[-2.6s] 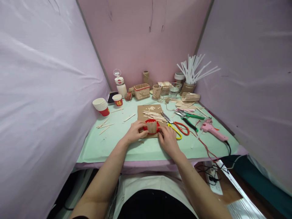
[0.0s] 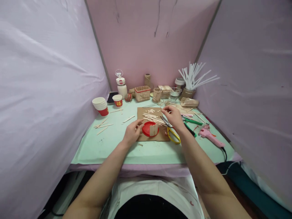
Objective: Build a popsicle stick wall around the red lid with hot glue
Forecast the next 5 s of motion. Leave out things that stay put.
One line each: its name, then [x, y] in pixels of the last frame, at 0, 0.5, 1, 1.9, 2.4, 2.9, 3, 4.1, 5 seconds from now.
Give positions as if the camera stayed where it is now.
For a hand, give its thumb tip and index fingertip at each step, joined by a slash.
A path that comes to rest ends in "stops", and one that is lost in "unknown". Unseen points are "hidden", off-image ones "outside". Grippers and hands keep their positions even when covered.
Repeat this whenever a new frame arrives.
wooden popsicle stick: [139, 125] [149, 154] [156, 153] [124, 120] [141, 127] [146, 129] [146, 129] [148, 130] [148, 131]
left hand: [142, 125]/[144, 120] [157, 147]/[158, 155] [158, 155]/[159, 157] [128, 123]/[128, 123] [144, 125]/[144, 127] [146, 130]/[147, 132] [146, 130]/[147, 132] [147, 131]/[150, 132] [148, 131]/[150, 133]
right hand: [162, 110]/[162, 112] [180, 138]/[182, 140] [169, 141]/[168, 136] [228, 174]/[222, 171] [214, 165]/[216, 169] [215, 183]/[207, 179] [215, 183]/[207, 179] [205, 135]/[210, 135] [205, 136]/[213, 134]

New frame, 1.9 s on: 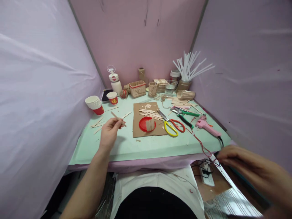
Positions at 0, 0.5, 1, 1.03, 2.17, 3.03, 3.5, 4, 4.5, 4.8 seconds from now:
wooden popsicle stick: [118, 118] [137, 123] [142, 125] [142, 125] [145, 126] [145, 127] [145, 127] [144, 125] [145, 127] [145, 127]
left hand: [122, 121]/[123, 121] [139, 121]/[139, 123] [142, 126]/[143, 128] [142, 126]/[144, 127] [144, 127]/[146, 127] [144, 127]/[147, 128] [143, 127]/[146, 128] [142, 126]/[145, 128] [144, 127]/[146, 128] [144, 128]/[147, 128]
right hand: [223, 163]/[217, 160] [210, 155]/[212, 158] [211, 172]/[203, 169] [211, 172]/[203, 169] [201, 126]/[206, 126] [202, 126]/[209, 124] [203, 128]/[211, 125] [198, 125]/[203, 119] [156, 130]/[154, 122] [154, 130]/[152, 127]

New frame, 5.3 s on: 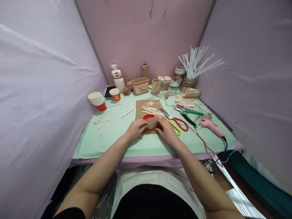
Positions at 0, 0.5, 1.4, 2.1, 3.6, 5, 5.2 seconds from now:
wooden popsicle stick: [148, 124] [148, 124] [148, 123] [147, 122] [140, 114] stops
left hand: [147, 125]/[150, 126] [147, 125]/[151, 125] [147, 124]/[151, 124] [147, 124]/[151, 125] [140, 117]/[141, 120] [139, 121]/[141, 121] [140, 120]/[140, 121]

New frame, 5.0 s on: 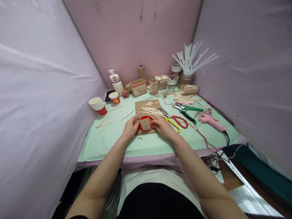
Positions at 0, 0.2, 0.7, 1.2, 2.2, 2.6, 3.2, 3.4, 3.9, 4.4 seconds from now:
red lid with popsicle stick wall: [146, 123] [146, 124] [148, 117] [148, 116] [135, 109] [138, 110] [144, 115] [146, 115] [149, 124] [150, 123]
wooden popsicle stick: [137, 116] [137, 117] [136, 116] [136, 116] [127, 114] [131, 116] [133, 118] [134, 118] [133, 114] [139, 120]
left hand: [138, 122]/[140, 121] [138, 121]/[140, 121] [141, 122]/[142, 120] [141, 122]/[141, 121] [131, 116]/[132, 115] [133, 119]/[135, 116] [137, 121]/[139, 118] [140, 122]/[140, 117] [134, 115]/[138, 116] [141, 121]/[141, 121]
right hand: [153, 125]/[150, 126] [153, 126]/[151, 127] [156, 120]/[156, 122] [156, 119]/[154, 120] [160, 121]/[158, 124] [176, 131]/[169, 132] [150, 121]/[149, 117] [152, 121]/[151, 120] [157, 126]/[153, 126] [180, 123]/[178, 117]

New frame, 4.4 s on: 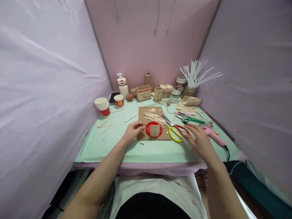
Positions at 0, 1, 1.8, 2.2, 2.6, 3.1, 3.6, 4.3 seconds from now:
wooden popsicle stick: [144, 125] [146, 129] [144, 128] [142, 126] [134, 126] [135, 131] [134, 132] [136, 136]
pink hot glue gun: [215, 136] [224, 129] [200, 130] [210, 133] [215, 136] stops
scissors with red and yellow handles: [173, 128] [173, 128] [173, 128] [173, 128] [172, 126] [183, 126] [151, 154] [151, 156]
left hand: [146, 127]/[145, 127] [147, 129]/[146, 128] [147, 128]/[143, 127] [146, 125]/[143, 125] [137, 125]/[133, 126] [136, 129]/[134, 129] [136, 131]/[133, 132] [138, 135]/[136, 135]
right hand: [184, 133]/[182, 126] [220, 135]/[212, 134] [199, 136]/[199, 131] [208, 134]/[209, 129] [174, 132]/[178, 132] [181, 134]/[186, 131] [142, 167]/[148, 157] [144, 168]/[150, 158]

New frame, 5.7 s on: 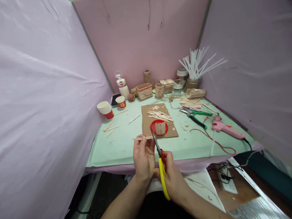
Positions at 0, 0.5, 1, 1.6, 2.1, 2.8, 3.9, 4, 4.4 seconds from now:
wooden popsicle stick: [143, 138] [145, 138] [145, 140] [149, 140] [152, 142] [152, 139] [154, 129] stops
scissors with red and yellow handles: [161, 156] [161, 157] [162, 159] [167, 158] [168, 160] [187, 139] [184, 126] stops
left hand: [145, 136]/[143, 136] [146, 137]/[144, 138] [147, 138]/[145, 139] [151, 139]/[149, 140] [155, 140]/[152, 142] [154, 138]/[152, 139] [154, 130]/[156, 132] stops
right hand: [154, 168]/[159, 157] [157, 164]/[161, 162] [157, 165]/[162, 165] [159, 164]/[164, 163] [159, 165]/[165, 165] [178, 141]/[184, 145] [184, 128]/[190, 126] stops

